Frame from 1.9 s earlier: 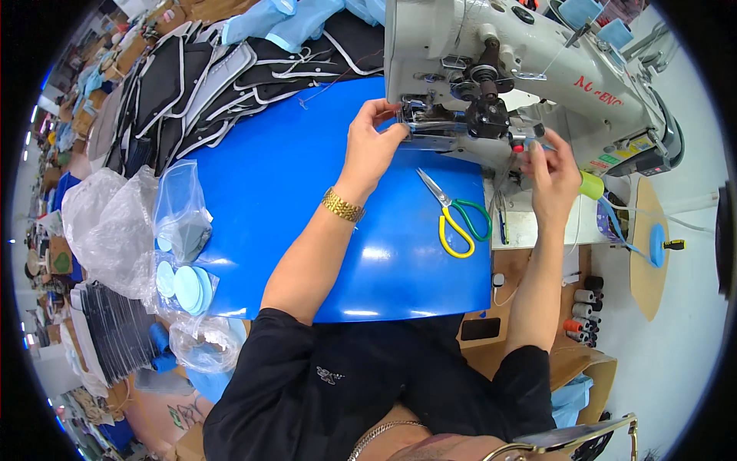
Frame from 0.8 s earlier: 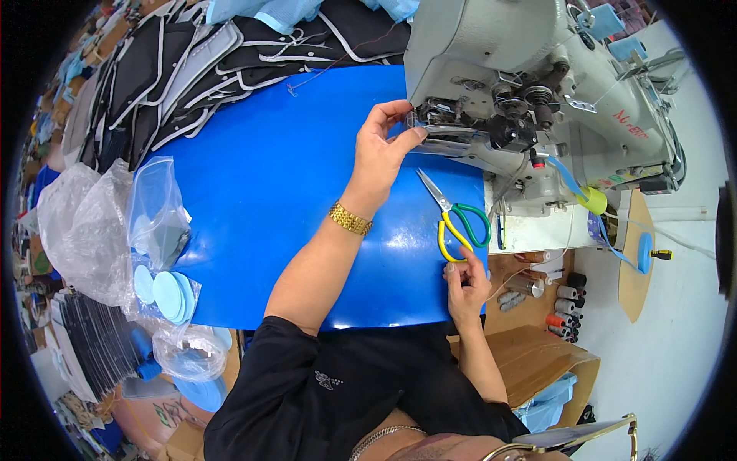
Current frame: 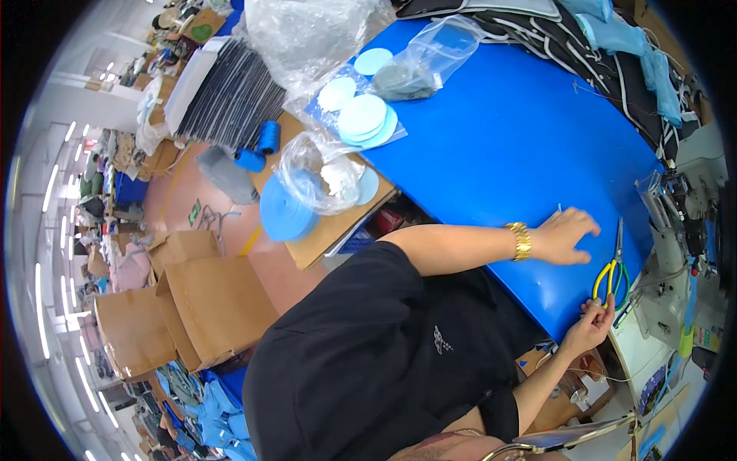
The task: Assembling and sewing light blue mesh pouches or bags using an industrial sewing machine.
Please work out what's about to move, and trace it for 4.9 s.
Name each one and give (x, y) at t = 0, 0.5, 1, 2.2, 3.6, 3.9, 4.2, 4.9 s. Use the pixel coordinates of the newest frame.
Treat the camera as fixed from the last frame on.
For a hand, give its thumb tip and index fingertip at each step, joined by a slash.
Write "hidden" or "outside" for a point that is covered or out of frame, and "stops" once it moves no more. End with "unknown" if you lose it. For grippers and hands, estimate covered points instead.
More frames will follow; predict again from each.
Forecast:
light blue mesh drawstring pouch: hidden hidden outside (510, 226) (530, 246) (539, 239) (535, 214) (536, 238)
left hand: (585, 260)/(595, 234) (555, 256)/(565, 248) (554, 251)/(561, 246) (479, 201)/(489, 176) (530, 218)/(517, 231) (523, 249)/(521, 239) (530, 240)/(526, 224) (552, 222)/(543, 231)
right hand: (597, 301)/(609, 294) (576, 383)/(588, 381) outside (560, 250)/(566, 240) (536, 273)/(535, 264) (555, 266)/(559, 254) (539, 261)/(568, 247) (544, 273)/(546, 260)

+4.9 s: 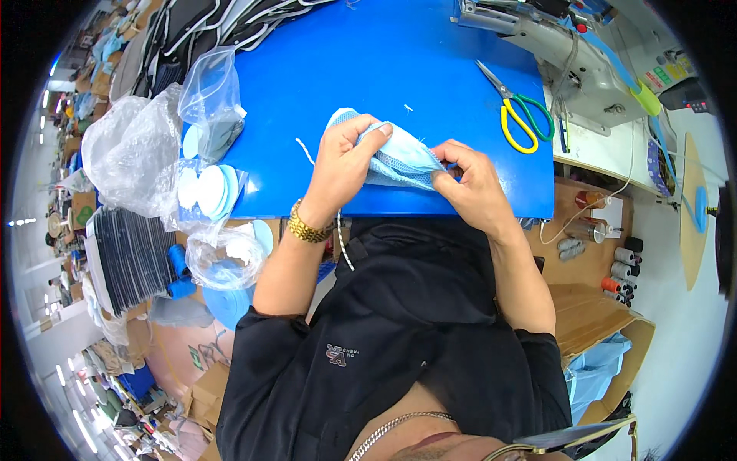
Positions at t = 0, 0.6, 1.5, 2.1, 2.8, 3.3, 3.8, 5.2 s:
light blue mesh drawstring pouch: (394, 154) (432, 115) (439, 152) (432, 143) stops
light blue round fabric piece: (192, 141) (192, 141) (192, 141) (192, 141) (192, 141) (199, 138) (160, 137) (359, 182)
left hand: (390, 128)/(393, 142) (382, 159)/(383, 153) (407, 165)/(414, 160) (226, 184)/(227, 178) (205, 184)/(196, 182) (199, 137)/(188, 144) (157, 134)/(160, 131) (350, 181)/(352, 174)
right hand: (435, 175)/(428, 162) (466, 169)/(453, 140) (431, 186)/(429, 181) (435, 166)/(433, 166) (442, 166)/(439, 163) (443, 166)/(441, 163) (441, 168)/(439, 163) (434, 166)/(434, 160)

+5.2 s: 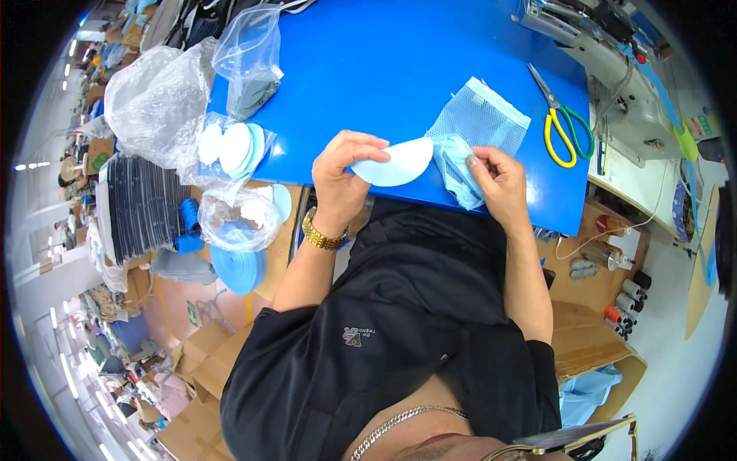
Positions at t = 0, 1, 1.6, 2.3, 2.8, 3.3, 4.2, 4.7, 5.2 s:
light blue round fabric piece: (394, 163) (439, 163) (445, 180) (438, 163) (437, 165) (441, 165) (441, 172) (446, 167) (447, 163)
left hand: (384, 160)/(389, 153) (432, 148)/(433, 152) (415, 173)/(425, 168) (422, 147)/(424, 155) (425, 146)/(424, 161) (431, 152)/(432, 159) (433, 152)/(435, 141) (435, 140)/(438, 156) (439, 148)/(440, 155)
right hand: (471, 160)/(471, 154) (460, 161)/(463, 170) (464, 170)/(466, 162) (462, 160)/(467, 169) unknown

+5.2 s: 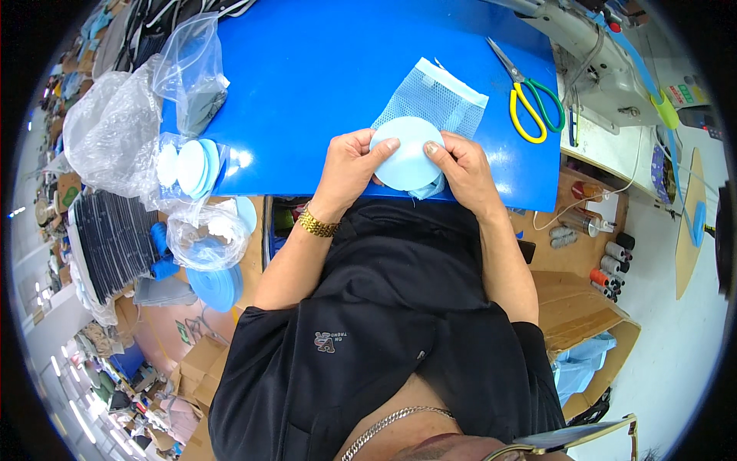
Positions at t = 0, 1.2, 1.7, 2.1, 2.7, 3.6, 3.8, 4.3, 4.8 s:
light blue mesh drawstring pouch: (436, 106) (432, 114) (428, 120) (429, 118) (423, 118) (436, 111) (437, 108) (451, 103) (277, 166)
light blue round fabric piece: (407, 153) (392, 190) (387, 185) (395, 174) (394, 182) (405, 180) (405, 182) (406, 165) (298, 110)
left hand: (396, 139)/(398, 146) (396, 178)/(392, 166) (398, 158)/(392, 154) (394, 151)/(393, 150) (393, 157)/(388, 155) (399, 150)/(392, 148) (401, 147)/(391, 143) (407, 126)/(408, 109) (289, 45)/(295, 41)
right hand: (427, 145)/(428, 160) (421, 155)/(419, 132) (426, 154)/(420, 155) (414, 173)/(419, 167) (412, 169)/(421, 168) (421, 158)/(434, 163) (422, 155)/(432, 154) (431, 144)/(436, 143) (334, 72)/(337, 69)

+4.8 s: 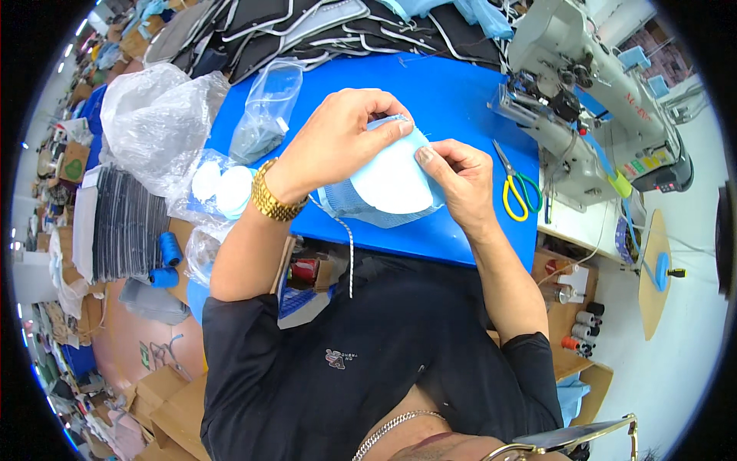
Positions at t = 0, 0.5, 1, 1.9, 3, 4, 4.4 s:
light blue mesh drawstring pouch: (366, 203) (450, 146) (472, 139) (473, 127) (473, 127) (468, 119) (468, 119)
light blue round fabric piece: (391, 171) (463, 103) (495, 96) (502, 92) (500, 92) (495, 80) (495, 80)
left hand: (406, 129)/(402, 126) (470, 94)/(471, 96) (491, 90)/(491, 84) (500, 88)/(506, 83) (500, 92)/(505, 83) (277, 169)/(273, 164) (232, 223)/(233, 240)
right hand: (420, 154)/(417, 151) (472, 119)/(465, 118) (499, 118)/(493, 121) (505, 112)/(496, 112) (503, 112)/(494, 113) (485, 183)/(480, 178) (472, 194)/(470, 189)

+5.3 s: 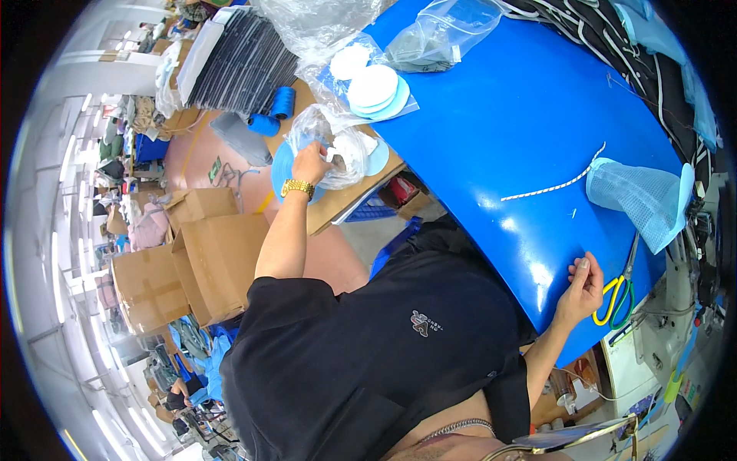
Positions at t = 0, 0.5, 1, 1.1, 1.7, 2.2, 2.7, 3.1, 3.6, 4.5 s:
small white label: hidden hidden hidden (332, 150) (361, 123) (579, 267) (586, 259) (584, 258) (613, 254) (671, 214)
left hand: (328, 165)/(323, 156) (327, 160)/(324, 158) (330, 156)/(325, 155) (329, 154)/(325, 152) (356, 131)/(360, 128) (577, 264)/(586, 265) (585, 255)/(585, 248) (579, 257)/(574, 254) (609, 253)/(601, 249) (674, 209)/(665, 197)
right hand: (584, 262)/(587, 253) (584, 261)/(587, 253) (584, 261)/(587, 254) (584, 262)/(587, 254) (587, 262)/(589, 254) (597, 265)/(576, 255) (594, 263)/(588, 259) (600, 263)/(592, 258) (621, 275)/(613, 260) (665, 216)/(655, 210)

